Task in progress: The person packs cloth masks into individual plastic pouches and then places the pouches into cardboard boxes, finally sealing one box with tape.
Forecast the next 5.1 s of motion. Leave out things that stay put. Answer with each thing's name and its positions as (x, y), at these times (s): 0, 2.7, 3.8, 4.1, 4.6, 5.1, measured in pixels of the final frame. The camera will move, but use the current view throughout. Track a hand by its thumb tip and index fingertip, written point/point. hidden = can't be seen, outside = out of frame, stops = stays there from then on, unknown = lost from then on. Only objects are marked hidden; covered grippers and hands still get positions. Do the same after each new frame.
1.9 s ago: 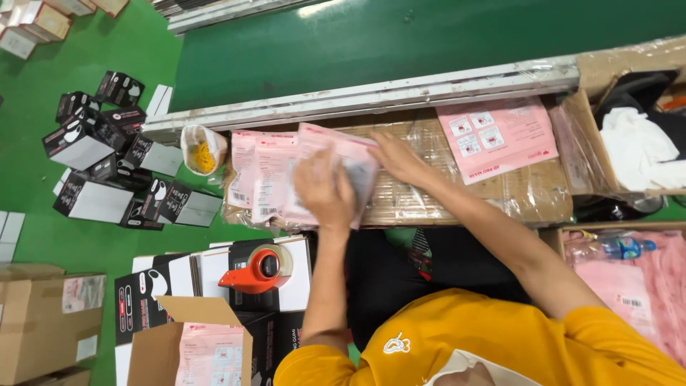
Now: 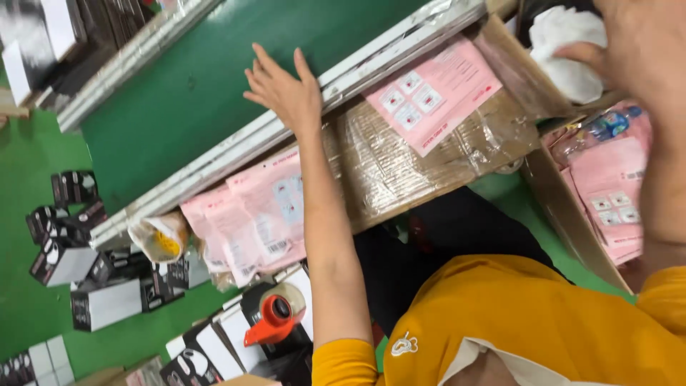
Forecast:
bundle of black masks: hidden outside (380, 205) (382, 205) (376, 215) (389, 178)
left hand: (298, 51)/(253, 45) (316, 41)/(262, 20) (390, 218)/(319, 197) (387, 218)/(328, 195) (356, 254)/(301, 208) (320, 211)/(355, 164)
right hand: (554, 69)/(572, 19) outside (390, 209)/(378, 179) (390, 202)/(376, 176) (403, 187)/(386, 170) (385, 172)/(375, 158)

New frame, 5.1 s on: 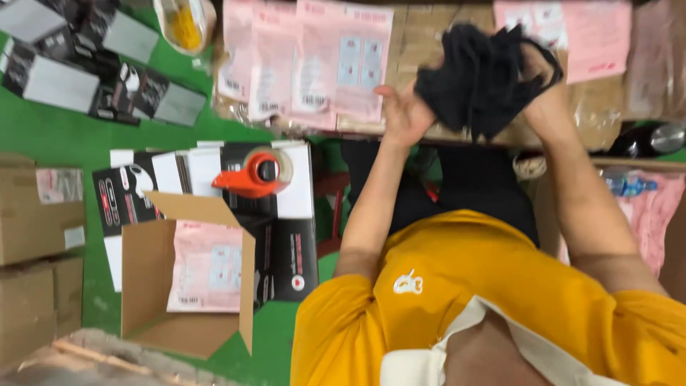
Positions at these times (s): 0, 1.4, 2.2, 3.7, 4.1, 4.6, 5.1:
bundle of black masks: (482, 80) outside outside (601, 75) hidden hidden hidden
pink mask pouch: (568, 32) (567, 37) (589, 32) (504, 127) (516, 88) (514, 83) (467, 90)
left hand: (381, 87)/(437, 60) (572, 66)/(576, 62) (570, 46)/(574, 26) (540, 115)/(547, 24) (522, 94)/(521, 64) (521, 66)/(523, 54) (469, 63)/(472, 54)
right hand: (499, 62)/(499, 39) (664, 146)/outside (649, 88)/outside (592, 119)/(586, 84) (548, 102)/(540, 94) (551, 67)/(570, 66) (481, 70)/(499, 67)

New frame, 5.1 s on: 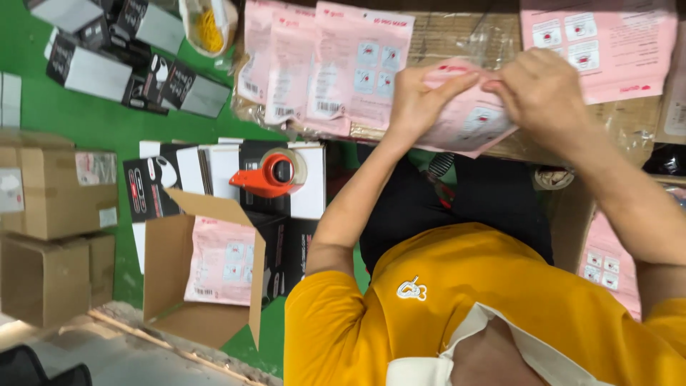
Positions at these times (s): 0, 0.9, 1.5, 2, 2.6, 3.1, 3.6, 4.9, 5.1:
pink mask pouch: (467, 107) (375, 94) (365, 93) stops
bundle of black masks: hidden hidden hidden (562, 56) (503, 113) (512, 90) (541, 106) outside outside
pink mask pouch: (598, 45) (598, 45) (598, 45) (598, 45) (598, 45) (598, 45) (598, 45) (612, 81) (609, 92)
left hand: (471, 80)/(474, 71) (426, 91)/(411, 63) (488, 76)/(483, 33) (534, 95)/outside (492, 132)/(478, 63) (481, 120)/(441, 51) (421, 100)/(478, 73) (636, 87)/(639, 80) (588, 111)/(596, 112)
right hand: (484, 87)/(503, 84) outside unknown

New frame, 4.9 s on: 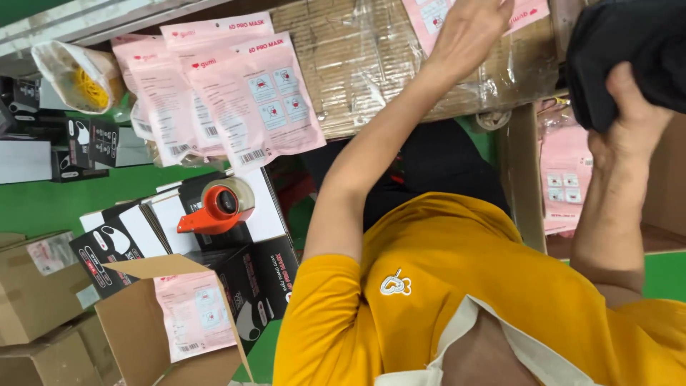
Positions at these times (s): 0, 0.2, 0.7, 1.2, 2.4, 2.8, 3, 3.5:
bundle of black masks: (630, 59) (642, 73) (567, 13) (530, 17) hidden hidden hidden hidden
pink mask pouch: (477, 13) (482, 23) outside (503, 55) (442, 79) (397, 69) (350, 88) (261, 70)
left hand: (504, 11)/(504, 3) (475, 46)/(483, 44) outside (530, 25)/outside (448, 52)/(447, 37) (371, 51)/(377, 56) (304, 63)/(312, 67) (222, 89)/(158, 110)
right hand: (615, 69)/(645, 40) (622, 88)/(659, 56) (533, 33)/(551, 18) (533, 37)/outside (465, 50)/(477, 42) (416, 52)/(436, 49) (381, 32)/(407, 32) (277, 88)/(282, 51)

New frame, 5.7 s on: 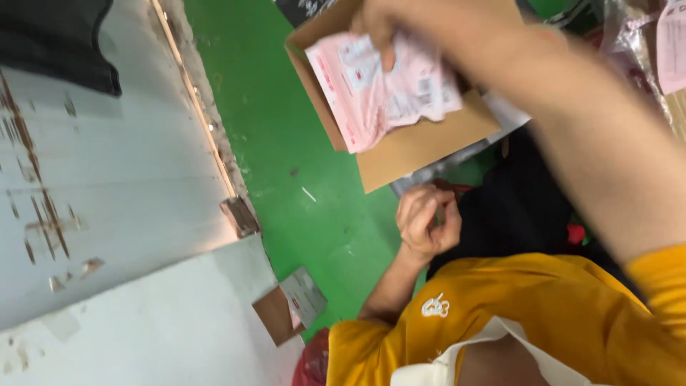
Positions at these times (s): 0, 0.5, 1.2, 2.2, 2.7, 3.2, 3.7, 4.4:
pink mask pouch: (381, 86) (339, 81) (339, 81) hidden hidden hidden hidden hidden
pink mask pouch: hidden outside outside (395, 94) (407, 90) (402, 58) (396, 58) (366, 88)
black and white cardboard box: (397, 96) (397, 96) (397, 96) (397, 96) (391, 103) (386, 49) (374, 69) (362, 86)
left hand: (452, 199)/(432, 200) outside outside (391, 219)/(359, 219) (357, 139)/(332, 82) (401, 94)/(372, 36) (397, 101)/(395, 51) (386, 113)/(334, 44)
right hand: (381, 78)/(343, 35) (568, 62)/outside (611, 34)/outside (388, 87)/(363, 49) (392, 139)/(362, 98) (384, 82)/(357, 33) outside (386, 103)/(347, 77)

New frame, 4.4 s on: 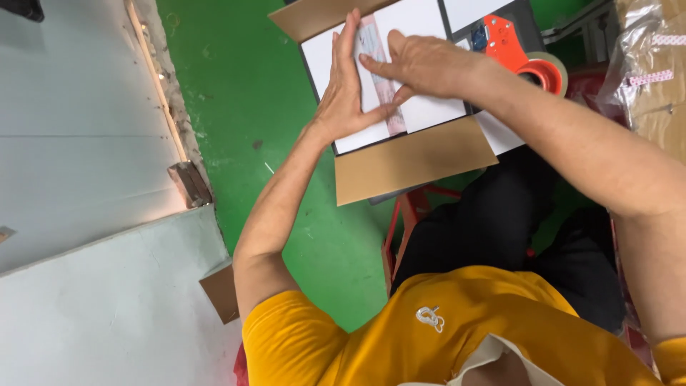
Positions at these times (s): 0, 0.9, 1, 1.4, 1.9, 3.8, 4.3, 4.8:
black and white cardboard box: (388, 86) (322, 61) (330, 43) (341, 61) (340, 84) (429, 108) (435, 106) (440, 103)
orange tape dispenser: (522, 62) (522, 62) (522, 62) (522, 62) (508, 70) (464, 173) (474, 186) (496, 186)
left hand: (397, 109)/(357, 17) (321, 67)/(263, 48) (328, 67)/(277, 53) (321, 66)/(255, 49) (308, 83)/(279, 64) (425, 4)/(423, 24) unknown
right hand: (399, 97)/(361, 57) (320, 69)/(308, 54) (321, 48)/(297, 30) (355, 70)/(349, 22) (444, 68)/(455, 43) (495, 132)/(494, 106) (518, 125)/(515, 117) (508, 125)/(513, 117)

